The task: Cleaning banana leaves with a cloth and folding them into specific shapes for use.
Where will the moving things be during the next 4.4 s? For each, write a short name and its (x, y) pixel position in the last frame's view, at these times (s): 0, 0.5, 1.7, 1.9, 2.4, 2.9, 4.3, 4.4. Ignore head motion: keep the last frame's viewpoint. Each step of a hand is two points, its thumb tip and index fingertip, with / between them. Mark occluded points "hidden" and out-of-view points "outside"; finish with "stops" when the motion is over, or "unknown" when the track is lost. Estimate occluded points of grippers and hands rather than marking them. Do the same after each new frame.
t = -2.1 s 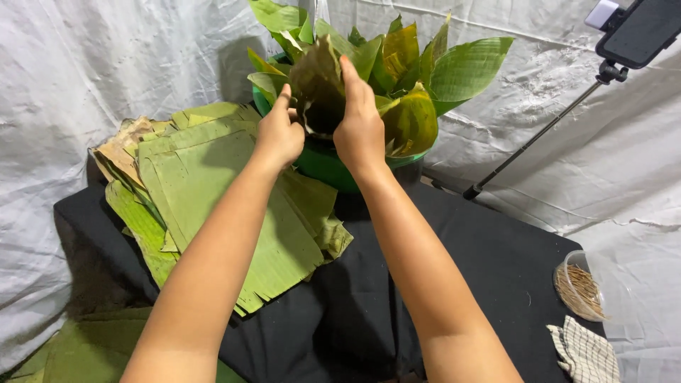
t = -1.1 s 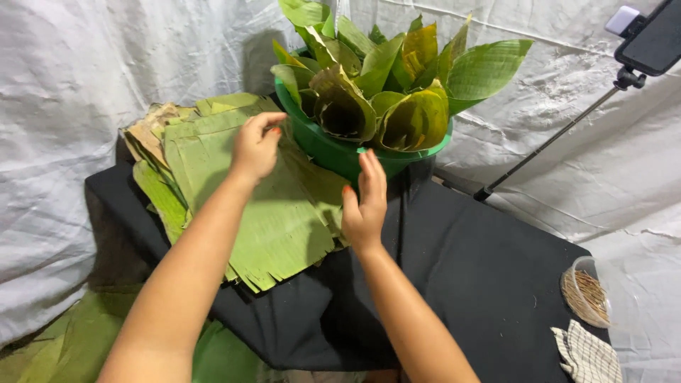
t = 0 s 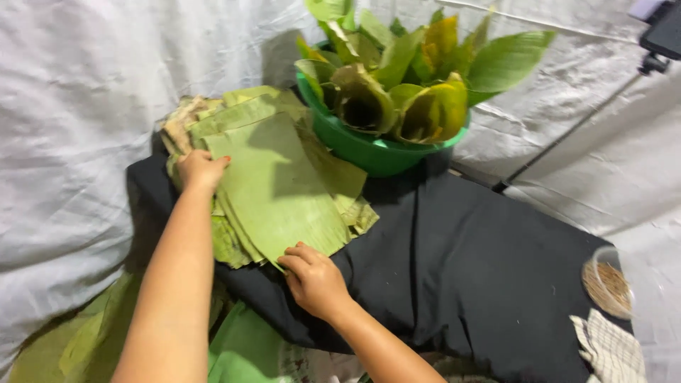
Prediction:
flat rectangular banana leaf piece: (277, 189) (285, 195) (464, 275) (461, 277) (486, 270) (498, 281) (510, 287) (512, 286)
white checkered cloth: (610, 349) (610, 349) (610, 349) (610, 349) (610, 349) (610, 349) (500, 297) (504, 301)
left hand: (227, 160)/(213, 163) (213, 167)/(207, 168) (413, 238)/(409, 225) (406, 241)/(402, 230) (423, 247)/(418, 235) (418, 260)/(407, 235) (413, 275)/(421, 268) (413, 277)/(421, 271)
right hand: (290, 273)/(283, 260) (330, 276)/(325, 271) (485, 324)/(501, 308) (483, 327)/(497, 306) (551, 325)/(557, 311) (560, 332)/(558, 325) (490, 303)/(502, 289) (482, 297)/(492, 279)

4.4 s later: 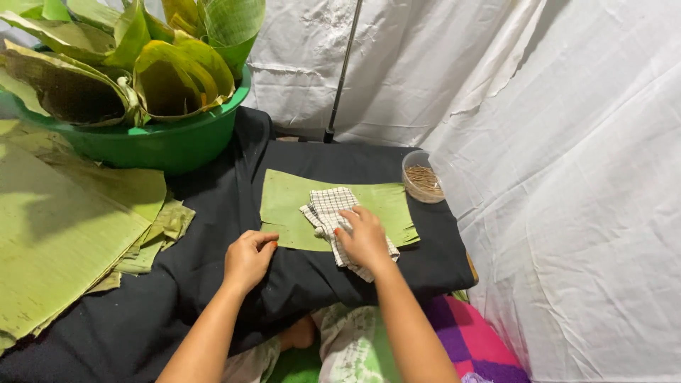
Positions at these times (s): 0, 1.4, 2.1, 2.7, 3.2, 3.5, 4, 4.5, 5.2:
flat rectangular banana leaf piece: (338, 211) (335, 214) (332, 214) (323, 211) (329, 216) (324, 217) (327, 214) (333, 214) (335, 215)
white checkered cloth: (343, 226) (334, 230) (409, 216) (369, 206) (405, 209) (379, 202) (323, 217) (312, 208) (306, 205)
left hand: (272, 247)/(278, 238) (271, 248)/(276, 242) (271, 248)/(277, 242) (269, 248)/(276, 242) (267, 250)/(275, 246) (269, 251)/(275, 247) (265, 245)/(266, 239) (358, 234)/(346, 214) (333, 219)/(332, 202)
right hand: (338, 231)/(340, 213) (302, 231)/(307, 211) (416, 194)/(416, 194) (342, 206)/(335, 190) (411, 204)/(398, 194) (381, 190)/(375, 174) (380, 229)/(376, 216) stops

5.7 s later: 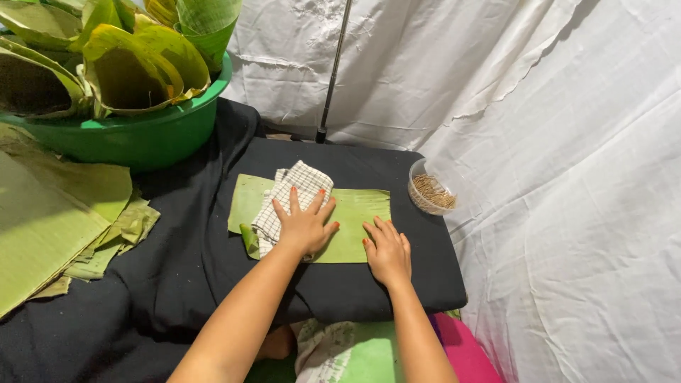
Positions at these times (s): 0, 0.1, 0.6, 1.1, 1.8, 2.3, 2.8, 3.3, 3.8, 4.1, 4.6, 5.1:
white checkered cloth: (292, 204) (283, 202) (227, 184) (319, 231) (245, 212) (315, 223) (253, 196) (294, 229) (278, 231) (248, 223) (141, 200) (135, 228)
left hand: (336, 221)/(331, 202) (326, 213)/(320, 193) (236, 181)/(239, 168) (345, 248)/(346, 227) (257, 200)/(250, 190) (344, 243)/(339, 217) (282, 203)/(277, 185) (314, 226)/(317, 215) (309, 247)/(303, 221) (263, 228)/(266, 213) (164, 194)/(160, 176) (230, 267)/(246, 243)

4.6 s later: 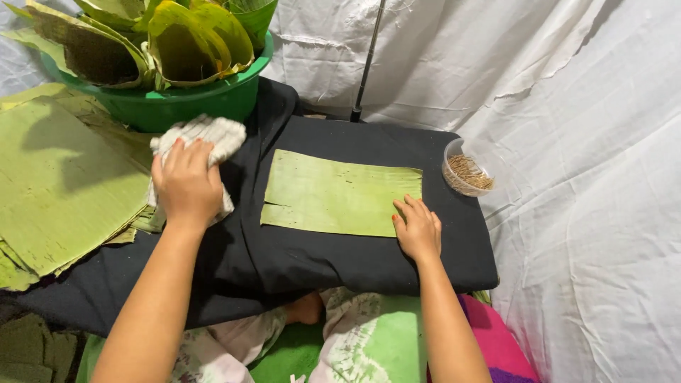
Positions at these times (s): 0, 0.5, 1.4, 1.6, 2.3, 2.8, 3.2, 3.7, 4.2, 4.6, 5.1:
flat rectangular banana leaf piece: (342, 197) (344, 195) (337, 194) (340, 198) (367, 201) (348, 193) (344, 192) (348, 193) stops
white checkered cloth: (196, 165) (189, 189) (189, 189) (189, 189) (189, 189) (189, 189) (189, 189) (189, 189) (189, 189) (189, 189) (244, 145)
left hand: (214, 161)/(211, 144) (269, 232)/(283, 212) (266, 215)/(276, 210) (267, 219)/(277, 207) (275, 192)/(282, 190) (277, 175)/(281, 172) (282, 178)/(276, 164) (279, 179)/(275, 165) (287, 193)/(282, 169) (228, 210)/(216, 171) (236, 172)/(231, 164)
right hand: (395, 216)/(396, 204) (397, 218)/(398, 206) (415, 237)/(411, 223) (420, 229)/(416, 227) (466, 192)/(463, 188) (420, 164)/(419, 162) (415, 172)/(414, 162) (426, 213)/(432, 191) (424, 224)/(420, 210) (396, 215)/(395, 200) (399, 216)/(397, 200)

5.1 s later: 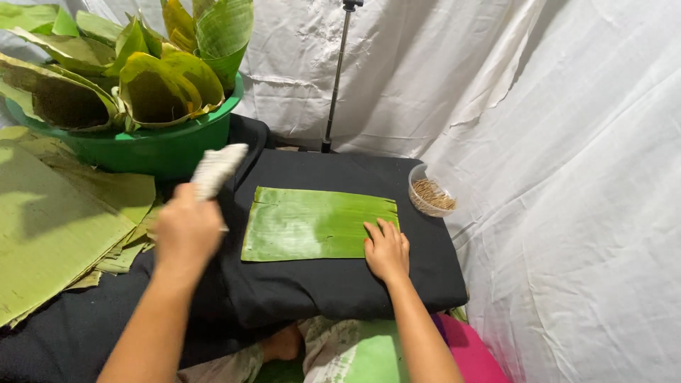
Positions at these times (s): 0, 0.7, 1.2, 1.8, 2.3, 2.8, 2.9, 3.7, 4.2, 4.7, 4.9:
white checkered cloth: (211, 183) (309, 224) (246, 211) (328, 216) (255, 199) (330, 235) (325, 233) (280, 210) (304, 208) (242, 178) (272, 184)
left hand: (203, 209)/(198, 202) (338, 242)/(330, 218) (258, 205)/(257, 201) (354, 232)/(351, 214) (270, 199)/(271, 193) (360, 257)/(356, 232) (352, 252)/(346, 229) (295, 203)/(293, 194) (330, 221)/(325, 203) (236, 180)/(238, 181) (278, 188)/(281, 193)

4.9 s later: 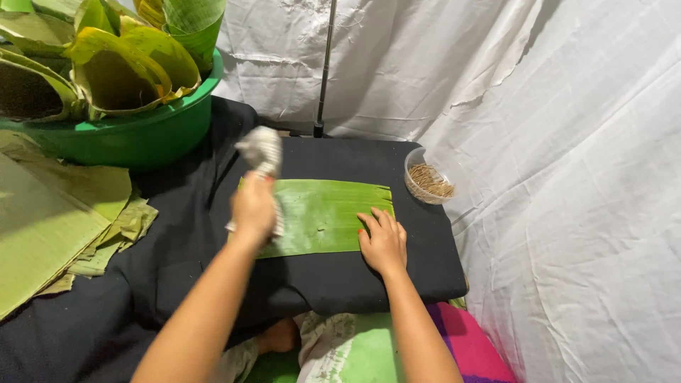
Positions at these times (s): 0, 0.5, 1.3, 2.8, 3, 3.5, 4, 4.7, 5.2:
white checkered cloth: (259, 176) (320, 232) (319, 229) (308, 224) (315, 214) (370, 198) (311, 228) (374, 203) (324, 230)
left hand: (266, 179)/(270, 184) (344, 230)/(334, 212) (257, 232)/(249, 213) stops
right hand: (363, 231)/(360, 217) (362, 231)/(360, 218) (297, 229)/(302, 211) (288, 242)/(290, 221) (289, 232)/(295, 207) (351, 203)/(354, 189) (294, 227)/(298, 212) (352, 204)/(353, 190) (302, 248)/(300, 225)

